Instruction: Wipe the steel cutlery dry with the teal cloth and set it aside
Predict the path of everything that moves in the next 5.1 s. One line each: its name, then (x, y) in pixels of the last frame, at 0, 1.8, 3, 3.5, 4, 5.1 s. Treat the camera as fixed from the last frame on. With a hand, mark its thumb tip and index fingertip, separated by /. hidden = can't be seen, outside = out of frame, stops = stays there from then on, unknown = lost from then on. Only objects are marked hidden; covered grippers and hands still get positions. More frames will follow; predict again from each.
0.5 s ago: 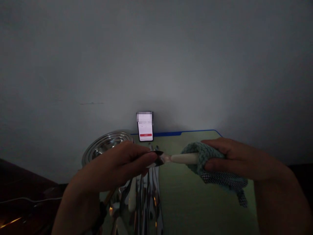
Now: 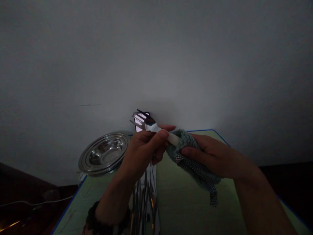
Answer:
teal cloth: (191, 157) (181, 173) (189, 170) (184, 149) (179, 155) (178, 136)
white-handled steel fork: (160, 132) hidden (155, 156) (153, 144) (157, 147) (153, 161)
right hand: (180, 154)/(177, 156) (178, 168)/(170, 172) (183, 158)/(182, 164) (184, 140)/(178, 150) (172, 140)/(172, 144) (187, 129)/(172, 126)

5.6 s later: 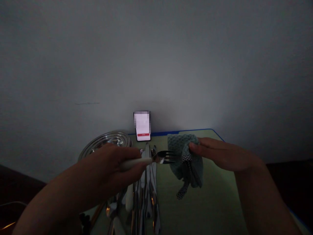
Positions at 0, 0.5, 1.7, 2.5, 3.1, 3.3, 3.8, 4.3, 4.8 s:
teal cloth: (186, 159) (190, 182) (189, 158) (196, 178) (200, 143) (199, 138) (183, 155) (185, 171) (190, 166)
white-handled steel fork: (151, 160) (163, 168) (166, 148) (172, 147) (165, 143) (165, 145) (165, 155) (161, 149) (164, 153)
left hand: (145, 167)/(136, 177) (160, 172)/(145, 182) (165, 149)/(159, 162) (151, 143)/(156, 133) (142, 144)/(147, 135) (145, 148)/(150, 138) (152, 154)/(163, 147) (147, 146)/(152, 140) (160, 155)/(153, 162)
right hand: (188, 147)/(179, 161) (168, 174)/(169, 177) (176, 140)/(178, 148) (182, 164)/(179, 160) (198, 132)/(193, 138) (197, 130)/(190, 134) (173, 141)/(165, 138) (165, 161)/(174, 167) (170, 155)/(179, 158)

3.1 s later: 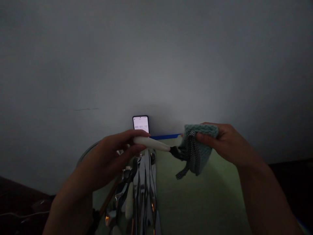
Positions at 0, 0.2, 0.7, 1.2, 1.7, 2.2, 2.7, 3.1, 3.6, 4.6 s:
teal cloth: (197, 146) (196, 142) (181, 159) (183, 175) (188, 169) (183, 144) (184, 162) (190, 141) (171, 148) (164, 157)
white-handled steel fork: (164, 148) (164, 149) (163, 159) (160, 153) (163, 157) (164, 145) (159, 157) (151, 145) (140, 141) (146, 161)
left hand: (141, 149)/(146, 139) (144, 152)/(149, 142) (151, 159)/(162, 151) (146, 150)/(151, 144) (159, 159)/(153, 166) (158, 152)/(158, 159) (159, 162)/(158, 170) (152, 150)/(153, 153) (150, 139)/(143, 119) (150, 138)/(146, 142)
right hand: (194, 136)/(191, 141) (193, 134)/(188, 138) (171, 145)/(163, 142) (164, 165)/(173, 171) (169, 159)/(178, 162) (178, 126)/(176, 130) (168, 151)/(170, 155) (189, 122)/(183, 129) (176, 128)/(169, 131) (160, 142)/(152, 147)

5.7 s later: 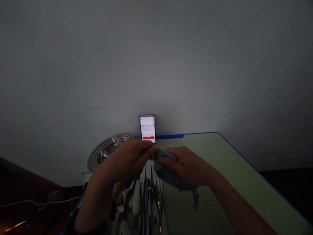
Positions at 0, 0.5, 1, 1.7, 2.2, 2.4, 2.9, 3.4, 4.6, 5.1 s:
teal cloth: (172, 172) (185, 182) (195, 183) (188, 178) (189, 180) (187, 179) (190, 173) (189, 172) (185, 189) (185, 189)
white-handled steel fork: (159, 151) (158, 160) (157, 160) hidden hidden hidden (163, 157) (161, 155) (191, 148) (225, 141)
left hand: (158, 150)/(150, 161) (147, 150)/(141, 162) (143, 151)/(140, 162) (169, 158)/(160, 172) (174, 168)/(165, 179) (171, 160)/(158, 177) (147, 151)/(139, 164) (150, 149)/(141, 163) (169, 148)/(167, 146) (188, 181)/(185, 176)
right hand: (160, 161)/(167, 169) (170, 175)/(174, 177) (184, 182)/(186, 181) (171, 164)/(178, 174) (171, 169)/(177, 176) (169, 168)/(175, 173) (177, 170)/(182, 172) (174, 170)/(178, 170) (192, 151)/(188, 156) (223, 144)/(224, 140)

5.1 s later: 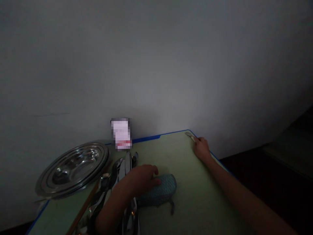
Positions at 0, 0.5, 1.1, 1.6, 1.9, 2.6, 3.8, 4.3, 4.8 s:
teal cloth: (159, 189) (159, 189) (152, 174) (152, 168) (152, 168) (152, 168) (147, 171) (151, 168) (169, 152)
white-handled steel fork: outside outside outside outside outside (123, 194) (124, 184) (125, 185) (132, 179)
left hand: (159, 181)/(158, 177) (150, 164)/(151, 163) (120, 193)/(123, 196) (100, 197)/(104, 201) (100, 197)/(104, 200) (123, 194)/(127, 186) (124, 192)/(128, 178) (125, 190)/(126, 191) (127, 190)/(131, 180)
right hand: (193, 142)/(194, 139) (195, 141)/(199, 136) (159, 178)/(157, 171) outside outside (134, 197)/(132, 181) (150, 186)/(148, 169) (158, 162)/(157, 166) (174, 149)/(170, 149)

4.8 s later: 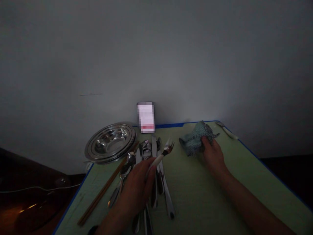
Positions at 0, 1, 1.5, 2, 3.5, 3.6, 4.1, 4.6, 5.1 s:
teal cloth: (197, 138) (183, 125) (183, 147) (181, 149) (188, 146) (186, 147) (178, 136) (177, 128) (180, 131)
white-handled steel fork: (159, 159) (153, 138) (157, 140) (155, 139) (168, 140) (168, 138) (161, 133) (161, 123) (162, 127)
left hand: (154, 168)/(157, 160) (144, 141)/(150, 140) (147, 141)/(151, 144) (150, 140)/(151, 145) (168, 147)/(165, 146) (165, 147)/(162, 145) (161, 140)/(157, 142) (159, 130)/(158, 123) (161, 131)/(162, 126)
right hand: (203, 136)/(197, 136) (196, 107)/(189, 112) (192, 131)/(189, 129) (180, 154)/(180, 148) (180, 131)/(183, 142) (181, 128)/(181, 137) (169, 124)/(173, 128) (175, 117)/(170, 116) (174, 128)/(173, 123)

